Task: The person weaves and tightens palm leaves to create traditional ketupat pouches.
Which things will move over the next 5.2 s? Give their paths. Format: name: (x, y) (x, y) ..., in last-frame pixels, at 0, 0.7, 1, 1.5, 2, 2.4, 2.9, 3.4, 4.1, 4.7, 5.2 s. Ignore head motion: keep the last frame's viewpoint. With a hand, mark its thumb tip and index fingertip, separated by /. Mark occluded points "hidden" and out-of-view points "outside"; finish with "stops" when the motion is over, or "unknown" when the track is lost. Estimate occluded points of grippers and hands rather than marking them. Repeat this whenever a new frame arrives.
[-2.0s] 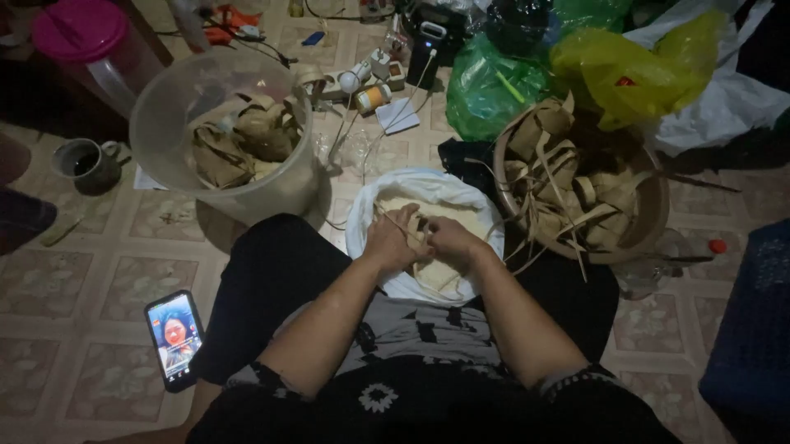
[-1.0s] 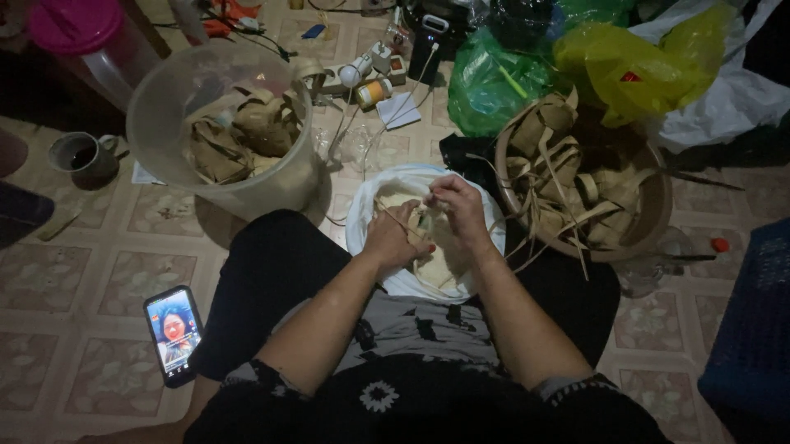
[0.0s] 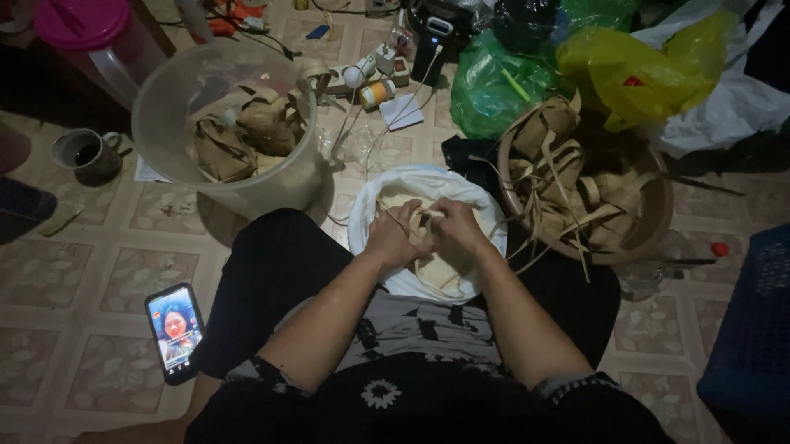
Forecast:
right hand: (430, 229)/(426, 219) (435, 218)/(426, 210) (432, 217)/(424, 209) (427, 215)/(422, 212) (429, 217)/(432, 218) (431, 219)/(430, 222) (457, 185)/(448, 180) (435, 224)/(432, 213) (449, 184)/(444, 186) (431, 209)/(437, 212) (448, 184)/(441, 182)

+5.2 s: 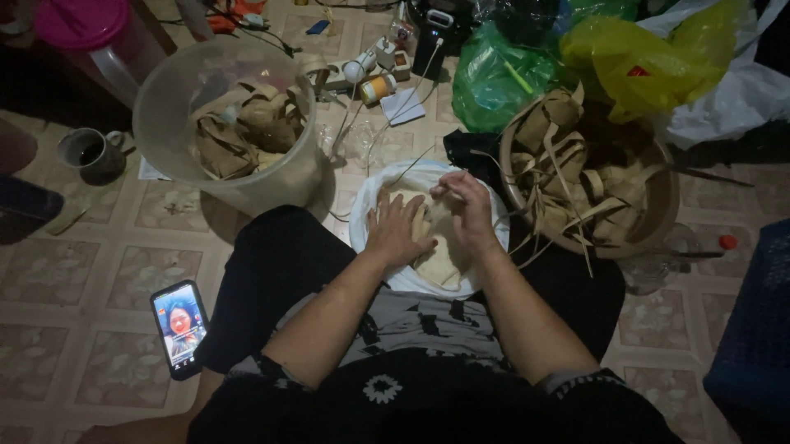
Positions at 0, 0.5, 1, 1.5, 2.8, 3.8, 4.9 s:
right hand: (450, 180)/(444, 179) (421, 206)/(422, 205) (457, 181)/(449, 174) (424, 209)/(419, 212) (424, 202)/(424, 202) (420, 216)/(419, 201) (419, 217)/(418, 200)

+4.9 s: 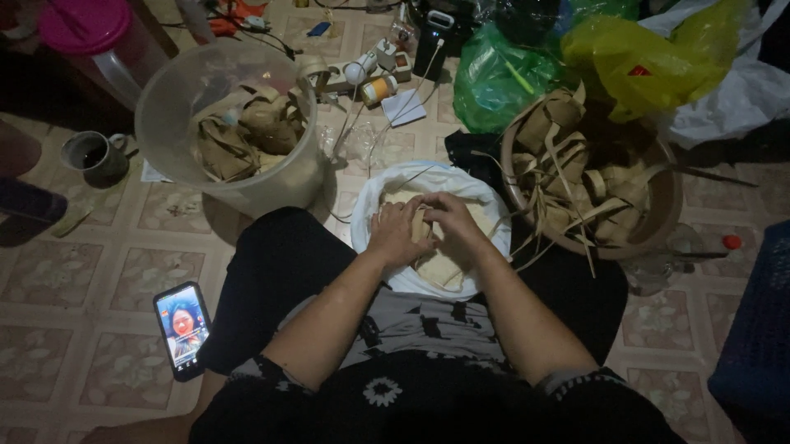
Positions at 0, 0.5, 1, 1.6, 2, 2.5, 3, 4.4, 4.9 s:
right hand: (420, 218)/(418, 200) (424, 217)/(413, 206) (421, 210)/(416, 198) (428, 207)/(419, 200) stops

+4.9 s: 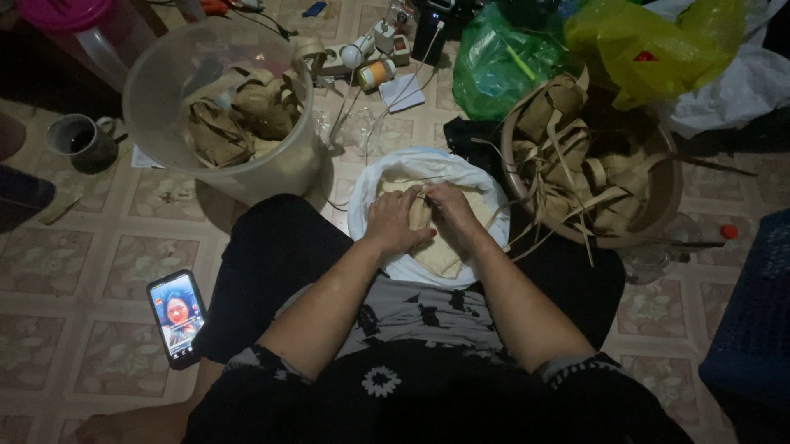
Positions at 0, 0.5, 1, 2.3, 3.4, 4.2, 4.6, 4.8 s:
right hand: (427, 192)/(420, 193) (424, 192)/(418, 194) (424, 190)/(418, 192) (430, 207)/(419, 200) (432, 192)/(428, 188) (465, 176)/(454, 161) (443, 179)/(436, 166) (428, 200)/(425, 192)

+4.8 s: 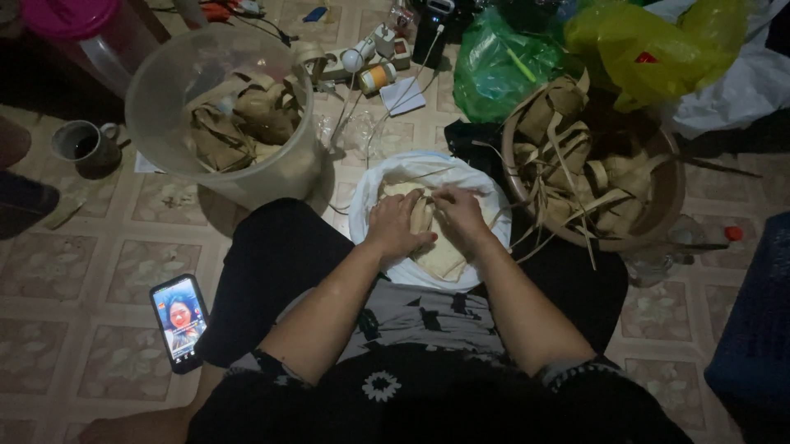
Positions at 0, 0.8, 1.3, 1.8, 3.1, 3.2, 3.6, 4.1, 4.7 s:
right hand: (429, 204)/(425, 196) (452, 183)/(444, 169) (426, 196)/(422, 194) (430, 196)/(423, 197) (430, 201)/(418, 205) stops

